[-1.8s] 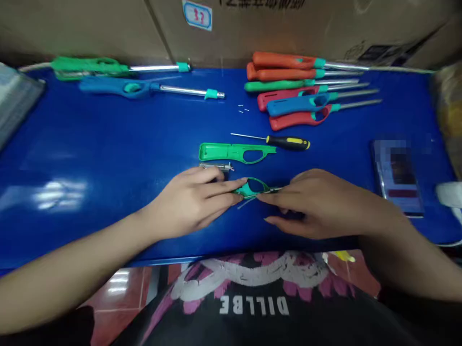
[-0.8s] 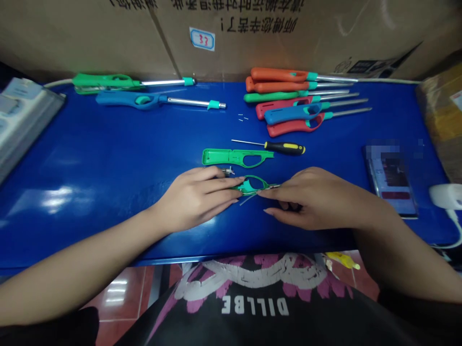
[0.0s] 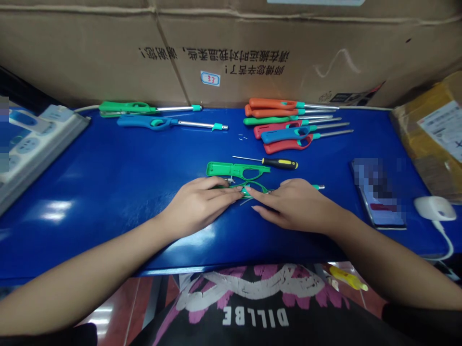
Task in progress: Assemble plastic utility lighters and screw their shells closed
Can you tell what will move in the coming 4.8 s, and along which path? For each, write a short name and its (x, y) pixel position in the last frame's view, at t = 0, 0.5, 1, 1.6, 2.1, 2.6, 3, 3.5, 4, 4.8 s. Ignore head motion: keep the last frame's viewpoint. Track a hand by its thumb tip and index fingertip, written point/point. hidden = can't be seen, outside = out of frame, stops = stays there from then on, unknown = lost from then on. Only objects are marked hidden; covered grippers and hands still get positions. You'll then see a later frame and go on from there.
clear lighter fuel tank: (226, 181) (220, 179) (221, 182) (220, 182) (223, 184) (227, 188) (226, 191) (229, 192) (231, 194) (232, 194)
left hand: (230, 204)/(243, 195) (217, 180)/(219, 176) (218, 184)/(214, 180) (217, 186)/(211, 181) (224, 189)/(224, 186) (226, 191)/(235, 188) (228, 197)/(237, 190) (230, 194)/(235, 188) (231, 195)/(235, 191) (232, 197)/(236, 192)
right hand: (257, 208)/(246, 190) (255, 209)/(244, 194) (259, 197)/(253, 193) (258, 205)/(252, 202) (256, 203)/(250, 201) (254, 198)/(254, 199) (256, 198)/(251, 196) (253, 200)/(251, 203) stops

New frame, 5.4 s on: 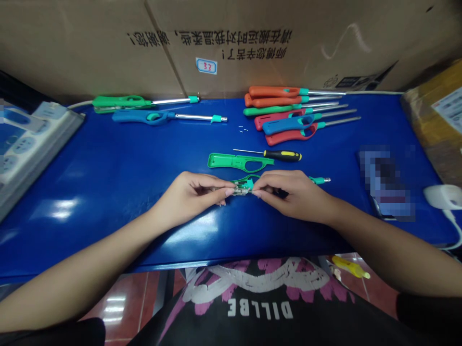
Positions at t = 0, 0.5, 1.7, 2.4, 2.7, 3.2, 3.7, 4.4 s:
left hand: (233, 194)/(238, 188) (233, 195)/(239, 189) (234, 197)/(241, 192) (236, 196)/(240, 180) (233, 192)/(236, 175) (230, 192)/(235, 179) (231, 193)/(236, 189) (229, 192)/(235, 188)
right hand: (256, 193)/(254, 197) (256, 193)/(255, 197) (254, 195)/(254, 199) (254, 192)/(254, 197) (255, 192)/(252, 194) (261, 186)/(257, 189) (263, 183)/(257, 182) (255, 194)/(242, 182)

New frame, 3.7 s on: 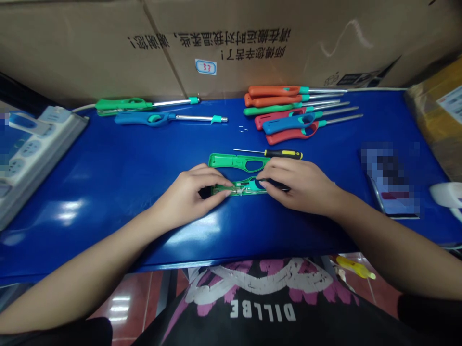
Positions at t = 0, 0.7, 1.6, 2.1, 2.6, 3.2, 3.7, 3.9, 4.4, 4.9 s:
green lighter shell cover: (240, 162) (240, 162) (240, 162) (240, 162) (239, 162) (241, 163) (242, 172) (243, 183) stops
left hand: (232, 193)/(237, 189) (229, 192)/(236, 188) (230, 196)/(233, 189) (230, 194)/(232, 186) (214, 169)/(220, 159) (218, 171)/(221, 170) (227, 189)/(234, 170) (228, 201)/(235, 182) (226, 198)/(229, 183) (226, 197)/(230, 181)
right hand: (263, 183)/(258, 182) (256, 193)/(242, 182) (254, 204)/(238, 189) (255, 201)/(238, 188) (272, 169)/(261, 166) (265, 171)/(267, 171) (273, 166)/(273, 165) (264, 188)/(254, 167) (258, 188)/(245, 173) (257, 193)/(247, 176)

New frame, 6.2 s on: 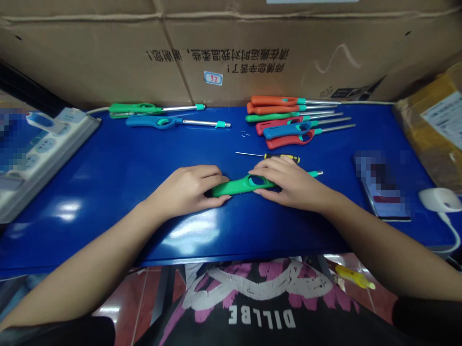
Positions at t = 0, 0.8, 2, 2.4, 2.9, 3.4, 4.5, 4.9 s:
green lighter body with metal nozzle: (247, 189) (246, 189) (245, 189) (246, 187) (244, 186) (246, 182) (249, 180) (250, 180)
green lighter shell cover: (241, 185) (241, 185) (239, 185) (239, 184) (238, 184) (232, 168) stops
left hand: (228, 196)/(229, 185) (227, 197)/(228, 186) (227, 197)/(226, 187) (226, 196)/(225, 186) (226, 196)/(223, 188) (222, 180)/(216, 170) (231, 193)/(244, 187) (231, 192)/(244, 185)
right hand: (256, 192)/(249, 178) (256, 192)/(247, 179) (254, 190)/(245, 177) (255, 190)/(246, 177) (254, 189)/(246, 175) (268, 169)/(261, 156) (260, 182)/(262, 185) (267, 182)/(265, 180)

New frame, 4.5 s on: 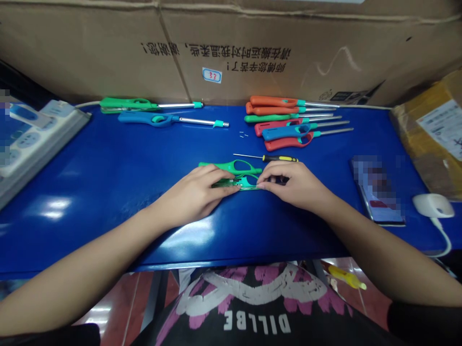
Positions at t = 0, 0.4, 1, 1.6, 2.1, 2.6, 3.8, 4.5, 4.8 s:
green lighter shell cover: (230, 168) (230, 168) (232, 167) (231, 168) (231, 166) (233, 169) (235, 185) stops
left hand: (227, 195)/(241, 190) (227, 195)/(241, 188) (219, 182)/(230, 171) (206, 174)/(213, 165) (207, 173)/(211, 162) (209, 164)/(218, 162) (217, 198)/(222, 183) (222, 197)/(225, 183) (222, 198)/(224, 185)
right hand: (257, 185)/(260, 188) (265, 185)/(263, 183) (266, 173)/(262, 171) (261, 172)/(257, 172) (262, 173)/(262, 172) (266, 177)/(263, 172) (272, 188)/(270, 186) stops

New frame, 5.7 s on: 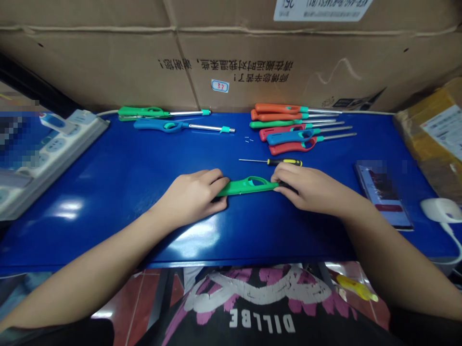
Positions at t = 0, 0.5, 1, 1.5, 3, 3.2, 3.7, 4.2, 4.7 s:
left hand: (226, 195)/(227, 184) (229, 191)/(228, 182) (231, 192)/(229, 182) (233, 196)/(235, 180) (232, 188)/(230, 181) (232, 191)/(231, 180) (232, 194)/(233, 183) (230, 201)/(232, 189) (230, 203)/(232, 190)
right hand: (277, 187)/(273, 187) (277, 189)/(275, 188) (277, 191)/(276, 190) (271, 200)/(269, 188) (266, 191)/(263, 179) (266, 191)/(261, 178) (274, 190)/(273, 189) (273, 195)/(271, 192) (274, 194)/(272, 192)

